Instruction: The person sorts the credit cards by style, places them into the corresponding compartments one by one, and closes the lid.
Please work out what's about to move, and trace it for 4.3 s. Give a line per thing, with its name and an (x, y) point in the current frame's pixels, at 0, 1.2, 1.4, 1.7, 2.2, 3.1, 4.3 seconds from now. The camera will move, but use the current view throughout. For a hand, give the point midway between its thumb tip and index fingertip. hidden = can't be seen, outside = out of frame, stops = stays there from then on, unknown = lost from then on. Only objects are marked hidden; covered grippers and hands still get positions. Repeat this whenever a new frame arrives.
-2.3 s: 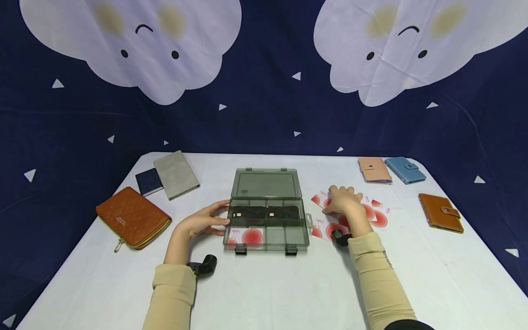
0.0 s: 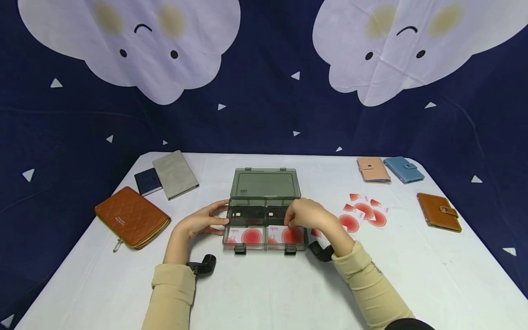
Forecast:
red and white credit card: (320, 233) (327, 230) (327, 228) (327, 223) (320, 204) (267, 220) (245, 235)
right hand: (289, 228) (334, 234) (335, 233) (334, 221) (327, 201) (275, 209) (255, 233)

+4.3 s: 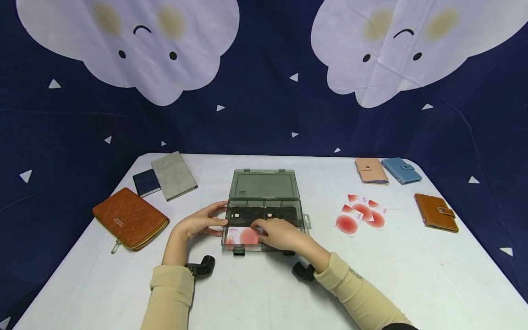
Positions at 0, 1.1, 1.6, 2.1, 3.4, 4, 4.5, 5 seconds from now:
red and white credit card: (348, 220) (346, 219) (345, 219) (335, 215) (282, 233) stops
right hand: (254, 234) (347, 219) (349, 221) (338, 213) (286, 226) (287, 229) (310, 213) (346, 210)

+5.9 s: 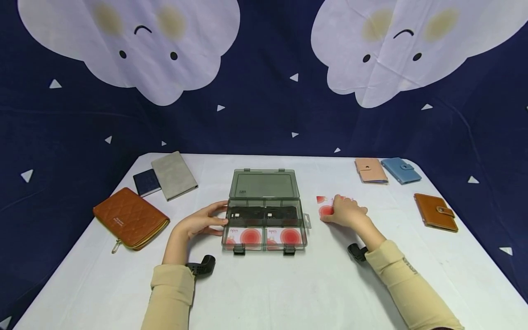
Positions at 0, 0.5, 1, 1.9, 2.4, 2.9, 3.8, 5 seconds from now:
red and white credit card: (327, 207) (322, 212) (321, 197) (252, 229) (245, 236) stops
red and white credit card: (376, 211) (376, 211) (376, 211) (376, 211) (376, 211) (376, 211) (346, 207) (294, 203)
right hand: (330, 215) (330, 216) (329, 198) (261, 223) (256, 232) (273, 215) (348, 211) (306, 201)

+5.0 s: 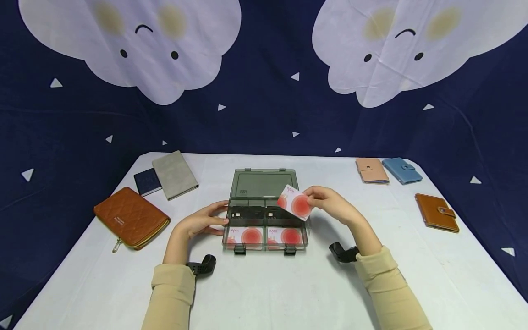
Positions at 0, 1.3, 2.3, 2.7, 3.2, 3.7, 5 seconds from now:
red and white credit card: (295, 203) (285, 237) (285, 237) hidden hidden hidden hidden
translucent gray lidded card box: (266, 212) (265, 212) (265, 217) (266, 224) stops
left hand: (229, 212) (229, 212) (229, 188) (247, 241) (247, 252) (248, 250) (251, 239)
right hand: (306, 201) (298, 185) (298, 186) (287, 244) (287, 259) (283, 247) (283, 248)

